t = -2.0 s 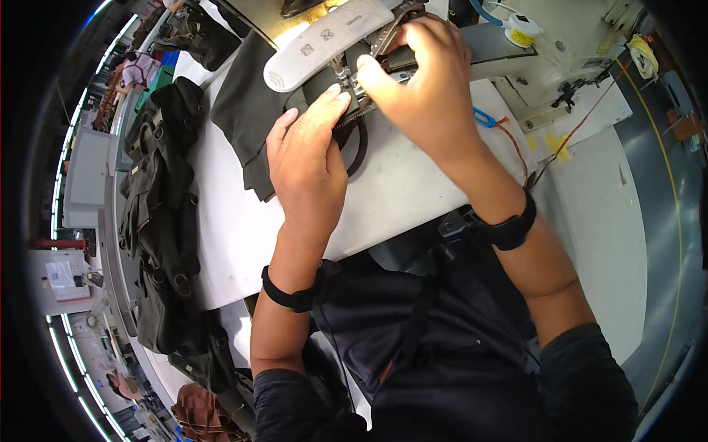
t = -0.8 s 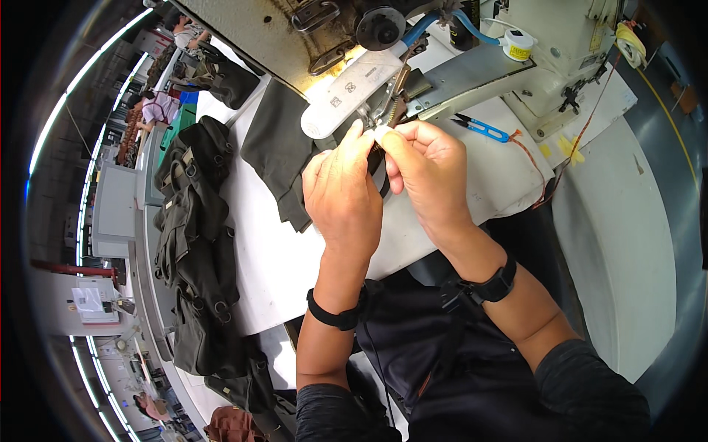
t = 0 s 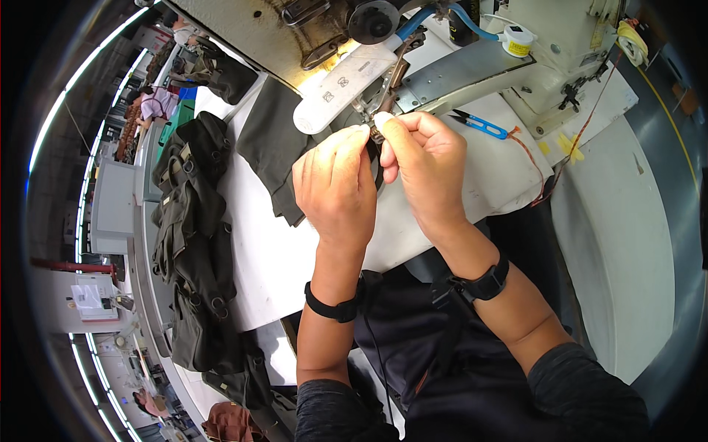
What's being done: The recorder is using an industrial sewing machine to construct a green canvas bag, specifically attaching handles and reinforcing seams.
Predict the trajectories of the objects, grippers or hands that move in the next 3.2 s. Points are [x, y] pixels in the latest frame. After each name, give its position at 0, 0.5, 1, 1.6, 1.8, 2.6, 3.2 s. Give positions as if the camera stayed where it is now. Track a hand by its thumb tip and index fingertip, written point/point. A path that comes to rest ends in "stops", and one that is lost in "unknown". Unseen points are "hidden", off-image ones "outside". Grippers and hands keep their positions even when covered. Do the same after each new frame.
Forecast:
left hand: [359, 144]/[363, 132] [359, 141]/[363, 131] [359, 137]/[360, 130] [355, 145]/[362, 132] [356, 145]/[363, 131] [356, 144]/[362, 131] [343, 141]/[354, 123]
right hand: [382, 119]/[383, 135] [389, 109]/[390, 126] [378, 92]/[381, 109] stops

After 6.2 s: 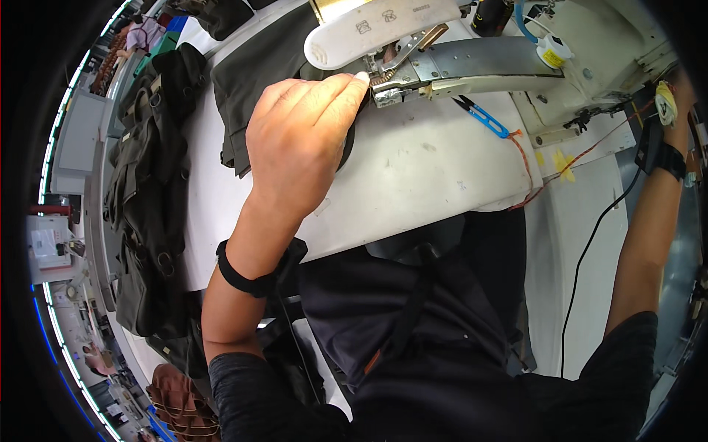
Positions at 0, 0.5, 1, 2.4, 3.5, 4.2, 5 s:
green canvas bag: [257, 80] [253, 77] [247, 82] [344, 220] [339, 220] [345, 216] [343, 208]
left hand: [342, 108]/[360, 81] [340, 108]/[364, 85] [332, 71]/[357, 44] [348, 92]/[340, 85] [363, 119]/[350, 85] [367, 108]/[351, 80] [312, 115]/[306, 72]

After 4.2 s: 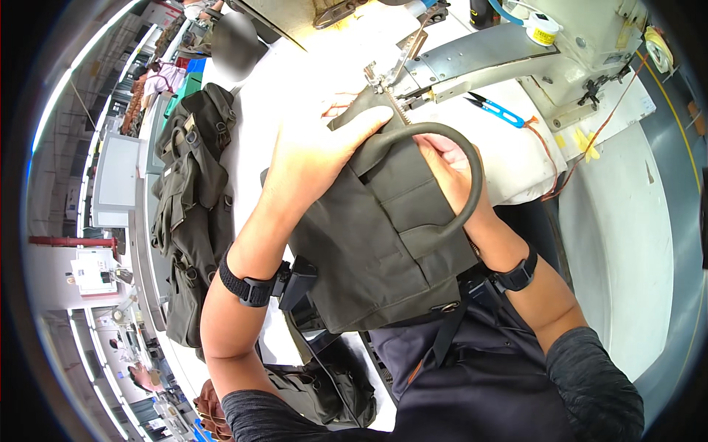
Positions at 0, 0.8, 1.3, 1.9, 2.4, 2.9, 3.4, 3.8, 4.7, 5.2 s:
green canvas bag: [376, 221] [373, 214] [374, 221] [371, 217] [366, 215] [307, 198] [395, 220] [367, 170] [352, 143] [339, 145]
left hand: [380, 121]/[363, 98] [331, 134]/[321, 98] [458, 280]/[449, 250] [430, 254]/[437, 257] [429, 249]/[441, 253] [459, 212]/[477, 182] [306, 222]/[291, 206] [432, 215]/[415, 162] [406, 145]/[382, 105] [413, 167]/[395, 123]
right hand: [412, 144]/[401, 133] [420, 159]/[408, 151] [452, 225]/[454, 231] [446, 234]/[442, 257] [447, 230]/[448, 254] [443, 226]/[444, 245] [447, 243]/[422, 226] [455, 238]/[431, 229] [433, 177]/[408, 180] [428, 168]/[404, 166]

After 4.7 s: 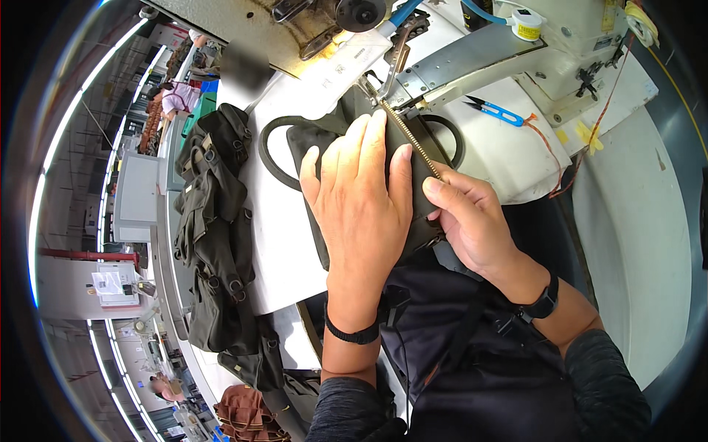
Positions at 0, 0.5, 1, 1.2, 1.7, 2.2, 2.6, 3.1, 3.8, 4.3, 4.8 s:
green canvas bag: [354, 155] [342, 158] [319, 151] [309, 142] [321, 158] [313, 144] [303, 140] [301, 138] [298, 141] [330, 139] [358, 204]
left hand: [404, 153]/[378, 118] [411, 173]/[392, 134] [390, 145]/[379, 119] [386, 137]/[378, 118] [400, 164]/[383, 129] [380, 144]/[378, 134] [374, 130]/[372, 118] [371, 120]/[366, 110] [366, 117]/[365, 108] [342, 179]/[318, 160] [358, 105]/[339, 89]
right hand: [431, 182]/[409, 186] [427, 173]/[404, 173] [409, 145]/[387, 143] [400, 131]/[384, 143] [400, 131]/[406, 151] [393, 123]/[390, 142] [389, 113]/[388, 132] [390, 82]/[391, 100] [383, 81]/[389, 99] [383, 83]/[386, 102] [389, 86]/[387, 98]

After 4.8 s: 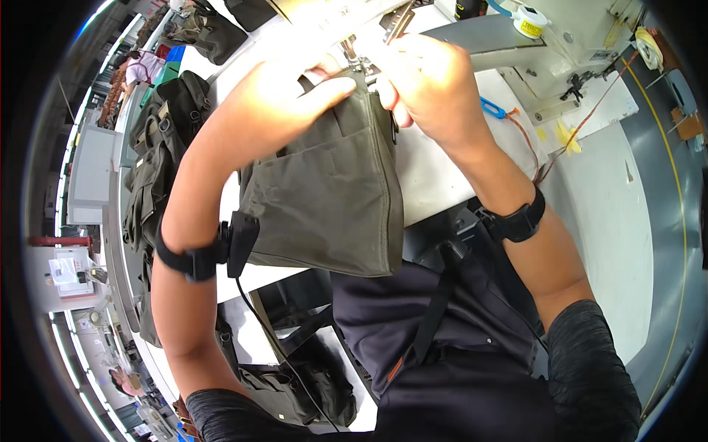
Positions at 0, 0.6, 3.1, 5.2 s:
green canvas bag: [326, 182] [361, 208] [367, 208] [369, 205]
left hand: [341, 71]/[320, 52] [353, 89]/[362, 89] [345, 81]/[357, 82] [337, 93]/[342, 84]
right hand: [379, 54]/[373, 69] [390, 65]/[376, 62] unknown

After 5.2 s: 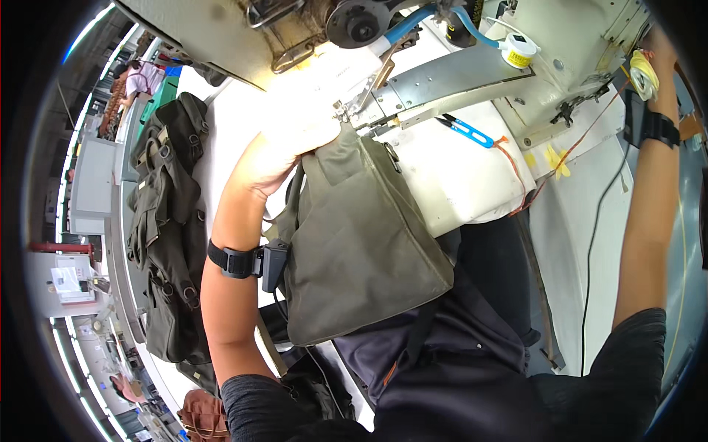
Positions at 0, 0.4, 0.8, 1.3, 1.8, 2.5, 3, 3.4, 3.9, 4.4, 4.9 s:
green canvas bag: [360, 238] [357, 237] [360, 240] [357, 236] [369, 230] [369, 228] [371, 224] [370, 224] [325, 204] [307, 143] [272, 172]
left hand: [327, 131]/[332, 119] [318, 130]/[327, 125] [327, 138]/[318, 148] [344, 139]/[333, 138] [354, 139]/[345, 83] unknown

